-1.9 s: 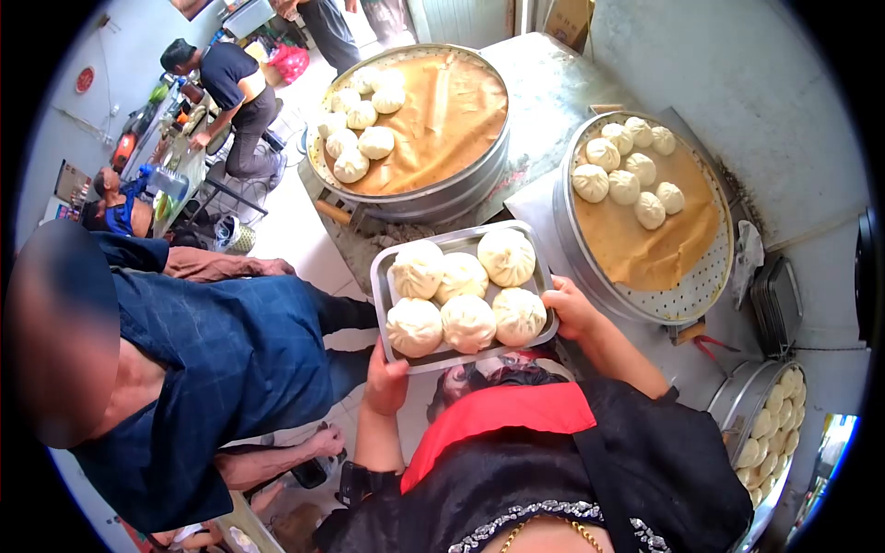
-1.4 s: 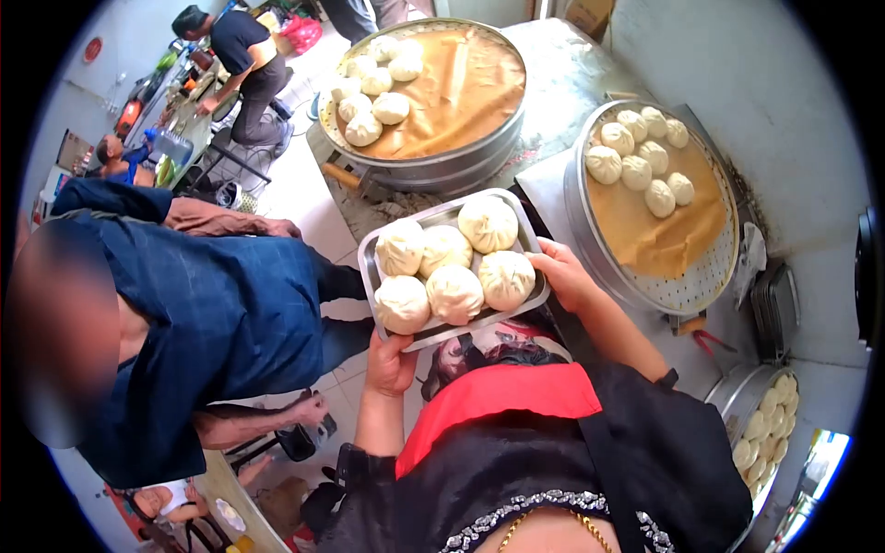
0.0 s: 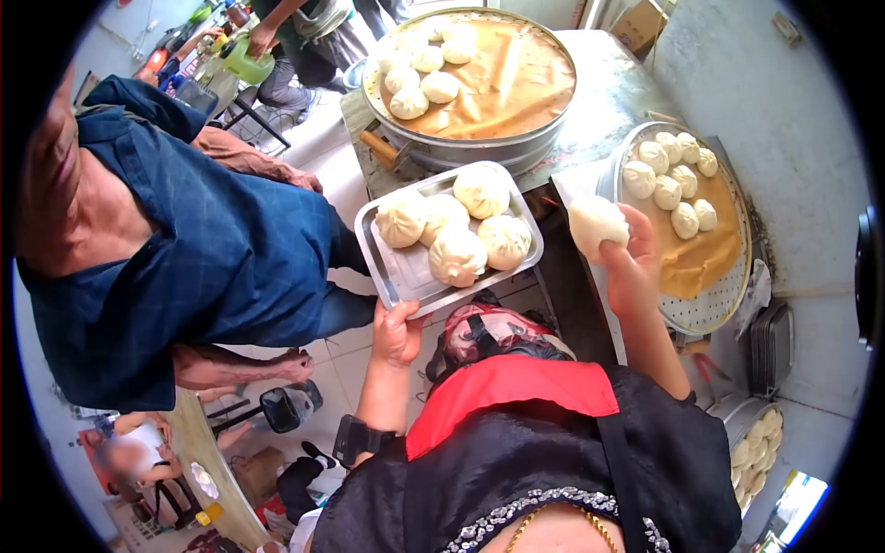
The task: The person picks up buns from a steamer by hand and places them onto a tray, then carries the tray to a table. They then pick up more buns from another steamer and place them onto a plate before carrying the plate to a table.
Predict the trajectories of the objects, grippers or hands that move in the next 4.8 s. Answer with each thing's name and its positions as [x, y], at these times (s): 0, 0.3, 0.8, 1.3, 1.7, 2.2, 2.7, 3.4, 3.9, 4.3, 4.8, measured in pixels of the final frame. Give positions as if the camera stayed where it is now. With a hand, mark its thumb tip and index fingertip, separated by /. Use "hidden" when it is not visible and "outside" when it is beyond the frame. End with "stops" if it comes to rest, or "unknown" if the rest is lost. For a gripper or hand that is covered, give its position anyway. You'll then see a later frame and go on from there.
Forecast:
metal tray with six buns: [448, 238] [458, 240] [461, 250] [445, 238] [440, 237] [419, 231] [356, 207] [282, 252] [264, 285] [252, 314] [256, 310]
white steamed bun: [597, 225] [555, 234] [413, 300] [400, 284] [395, 280] [382, 277] [320, 263] [189, 298] [384, 142] [201, 322] [205, 384]
left hand: [411, 304]/[403, 273] [419, 306]/[414, 274] [424, 314]/[418, 277] [410, 300]/[406, 266] [406, 300]/[404, 266] [385, 297]/[375, 264] [332, 285]/[316, 257] [255, 328]/[254, 312] [228, 363]/[224, 342] [223, 379]/[225, 358] [219, 410]/[218, 367]
right hand: [603, 243]/[614, 206] [560, 257]/[567, 209] [436, 313]/[407, 287] [446, 301]/[421, 281] [438, 300]/[414, 280] [495, 287]/[487, 273] [575, 255]/[573, 234] [200, 294]/[187, 265] [404, 144]/[404, 106] [224, 336]/[192, 293] [231, 400]/[201, 397]

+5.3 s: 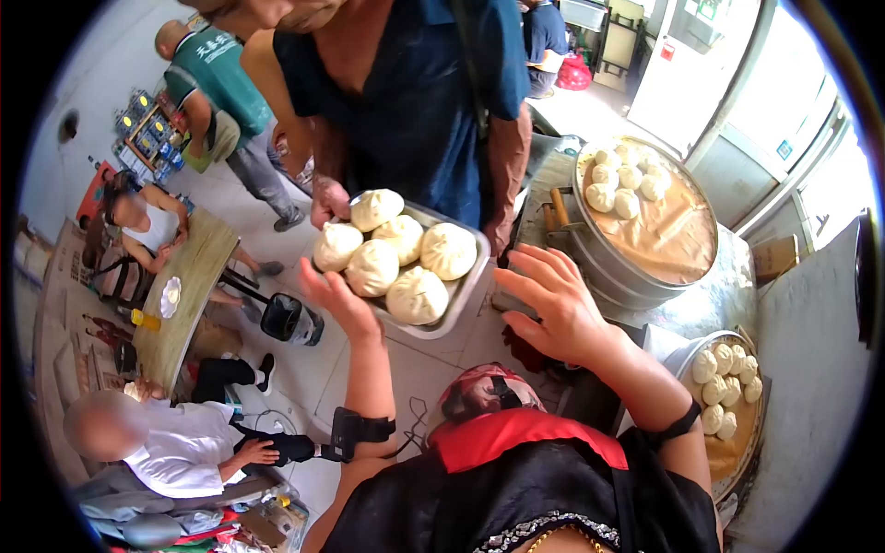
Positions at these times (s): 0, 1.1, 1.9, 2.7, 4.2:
metal tray with six buns: [400, 263] [345, 213] [345, 213] hidden hidden
orange steamer liner: [725, 422] [731, 430] [716, 444] [705, 434] [682, 446]
bunch of five steamed buns: [715, 401] [715, 401] [704, 426] [695, 422] [708, 420]
left hand: [324, 276]/[309, 259] [434, 327]/[441, 320] [625, 302]/[624, 296] outside [722, 395]/[721, 392]
right hand: [518, 316]/[504, 275] [692, 426]/[691, 428] [690, 443]/[722, 424] [701, 455]/[718, 420] [723, 441]/[716, 421]

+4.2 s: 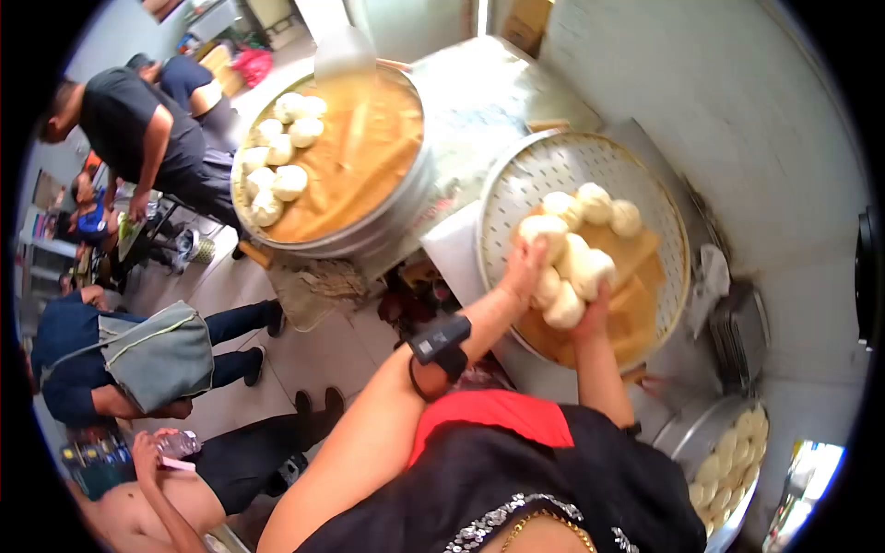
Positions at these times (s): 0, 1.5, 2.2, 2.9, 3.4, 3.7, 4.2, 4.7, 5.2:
orange steamer liner: [597, 283] [597, 283] [597, 283] [597, 283] [598, 270] [595, 274] [612, 266] [603, 270] [603, 270]
bunch of five steamed buns: [564, 270] [311, 165] [311, 165] [306, 167] [314, 163] [310, 165] [308, 177] stops
pair of steamed buns: [577, 207] [577, 207] [465, 148] [360, 152] stops
pair of steamed buns: [621, 216] [600, 198] [611, 208] [357, 118] [370, 116] stops
left hand: [545, 242]/[548, 231] [507, 242]/[534, 206] [459, 142]/[469, 141] [290, 191]/[268, 169] [309, 189]/[295, 163] [308, 195]/[297, 179] [304, 196]/[285, 164] [315, 185]/[288, 158] [307, 231]/[293, 199]
right hand: [605, 276]/[577, 259] [575, 213]/[598, 194] [631, 195]/[620, 191] [346, 123]/[363, 97] [476, 228]/[505, 193] [477, 257]/[522, 232] [524, 257]/[573, 237] unknown

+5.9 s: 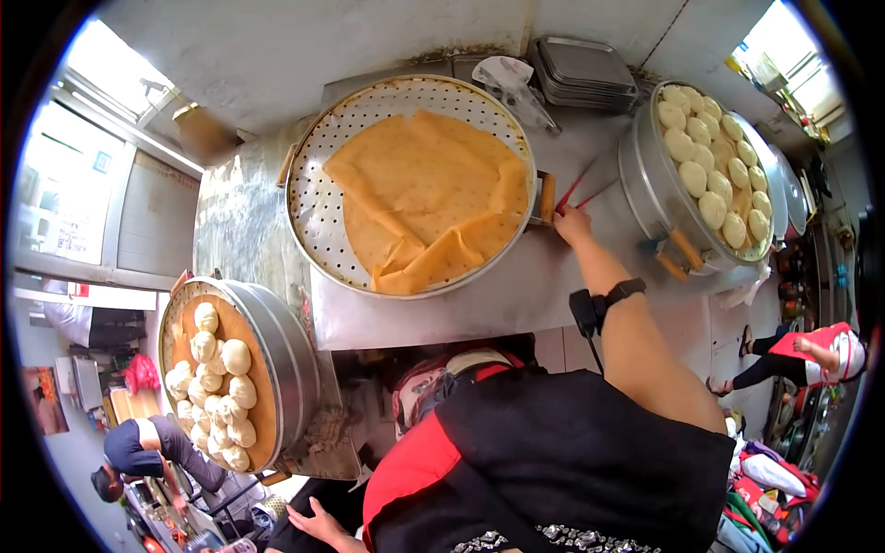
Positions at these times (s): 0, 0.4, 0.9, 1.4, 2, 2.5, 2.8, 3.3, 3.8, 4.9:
orange steamer liner: [426, 200] [426, 200] [426, 200] [426, 200] [416, 208] [329, 164] [279, 395] [339, 421] [588, 93] [576, 25]
red-handled tongs: [584, 187] [557, 169] hidden hidden [564, 151] stops
left hand: [311, 501]/[286, 504] [301, 456]/[273, 455] [305, 452]/[271, 450] [306, 429]/[270, 426] [330, 442]/[298, 449] [363, 487]/[341, 496] [300, 488]/[302, 470] [328, 450]/[331, 424] [350, 351]/[352, 338] [360, 341]/[359, 339]
right hand: [556, 219]/[564, 209] [575, 206]/[577, 197] [529, 109]/[542, 100] [520, 74]/[516, 57] [410, 197]/[388, 164] [305, 133]/[298, 121] [276, 433]/[267, 425] [331, 434]/[315, 426] [612, 78]/[606, 66] [592, 22]/[596, 18]

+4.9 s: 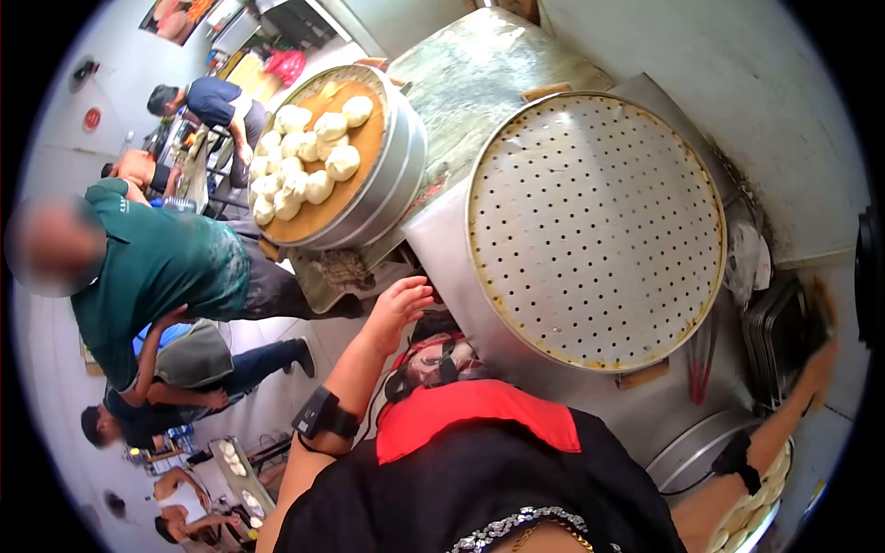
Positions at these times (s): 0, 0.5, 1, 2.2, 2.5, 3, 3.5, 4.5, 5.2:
orange steamer liner: [821, 321] [794, 331] stops
bunch of five steamed buns: [301, 180] [301, 180] [301, 180] [301, 180] [301, 180] [301, 180] [301, 180] [297, 167] [352, 86]
pair of steamed buns: [337, 156] [337, 156] [337, 156] [337, 156] [337, 156] [337, 156] [337, 156] [336, 140] [404, 62]
pair of steamed buns: [343, 119] [343, 119] [343, 119] [343, 119] [343, 119] [343, 119] [343, 119] [325, 109] [403, 30]
rectangular metal tray: [791, 336] [585, 177] [284, 185] [306, 125] [348, 124] [575, 209] [549, 222] stops
pair of steamed buns: [292, 119] [292, 119] [292, 119] [285, 102] [351, 113] [581, 200] [559, 211] [562, 218] [562, 218]
round metal steamer with buns: [322, 155] [322, 155] [322, 155] [322, 155] [322, 155] [322, 155] [326, 160] [315, 165] [364, 91]
left hand: [419, 288]/[424, 281] [344, 274]/[352, 266] [254, 195]/[273, 188] [279, 108]/[286, 101] [246, 150]/[236, 128] [267, 232]/[271, 232] [269, 226]/[282, 222] [249, 232]/[257, 227] [194, 124]/[199, 112]
right hand: [829, 342]/[833, 343] [646, 239]/[636, 223] [274, 223]/[262, 221] [316, 111]/[323, 101] [356, 123]/[362, 109] [586, 237]/[601, 233] [554, 241]/[581, 241] [359, 160]/[374, 147] [340, 11]/[348, 11]

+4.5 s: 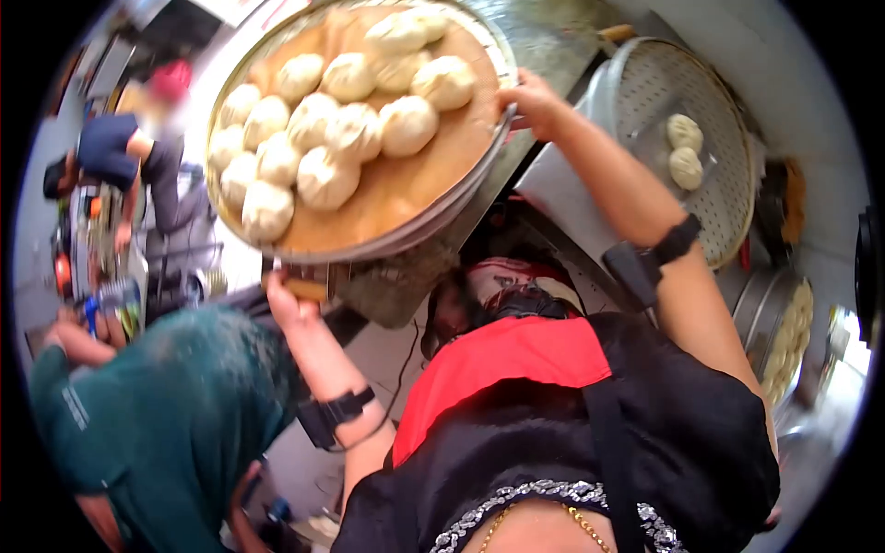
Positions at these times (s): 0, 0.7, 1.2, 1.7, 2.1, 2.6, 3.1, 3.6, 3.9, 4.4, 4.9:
bunch of five steamed buns: [354, 130] outside outside outside outside [549, 8] hidden hidden hidden hidden hidden
pair of steamed buns: [422, 77] outside outside outside outside outside hidden hidden hidden hidden outside
pair of steamed buns: [407, 30] outside outside outside outside outside hidden hidden hidden outside outside
rectangular metal tray: [673, 156] [673, 156] [673, 156] [673, 156] [673, 156] [673, 156] [673, 156] [689, 160] [681, 156] [689, 132] [563, 110]
pair of steamed buns: [684, 151] [684, 151] [684, 151] [684, 151] [684, 151] [684, 151] [684, 151] [696, 161] [689, 154] [701, 128] [577, 108]
round metal steamer with buns: [359, 127] [449, 10] outside outside outside outside stops
white steamed bun: hidden [410, 197] [410, 197] [410, 197] [410, 197] [410, 197] [410, 197] [410, 197] [410, 197] [410, 197] [440, 166]
left hand: [279, 266]/[285, 254] [166, 56]/[173, 34] [381, 1]/outside [446, 11]/[446, 11] [479, 36]/[474, 39] [535, 82]/[536, 91] [490, 133]/[488, 133] [485, 191]/[483, 190] [530, 171]/[531, 168] [492, 193]/[481, 183] [458, 170]/[448, 144]
right hand: [494, 99]/[496, 82] outside outside outside [626, 40]/[628, 34] [639, 66]/[639, 55] [724, 198]/[721, 203] [714, 184]/[716, 179] [707, 180]/[707, 177] [708, 156]/[701, 147] [609, 117]/[606, 109]

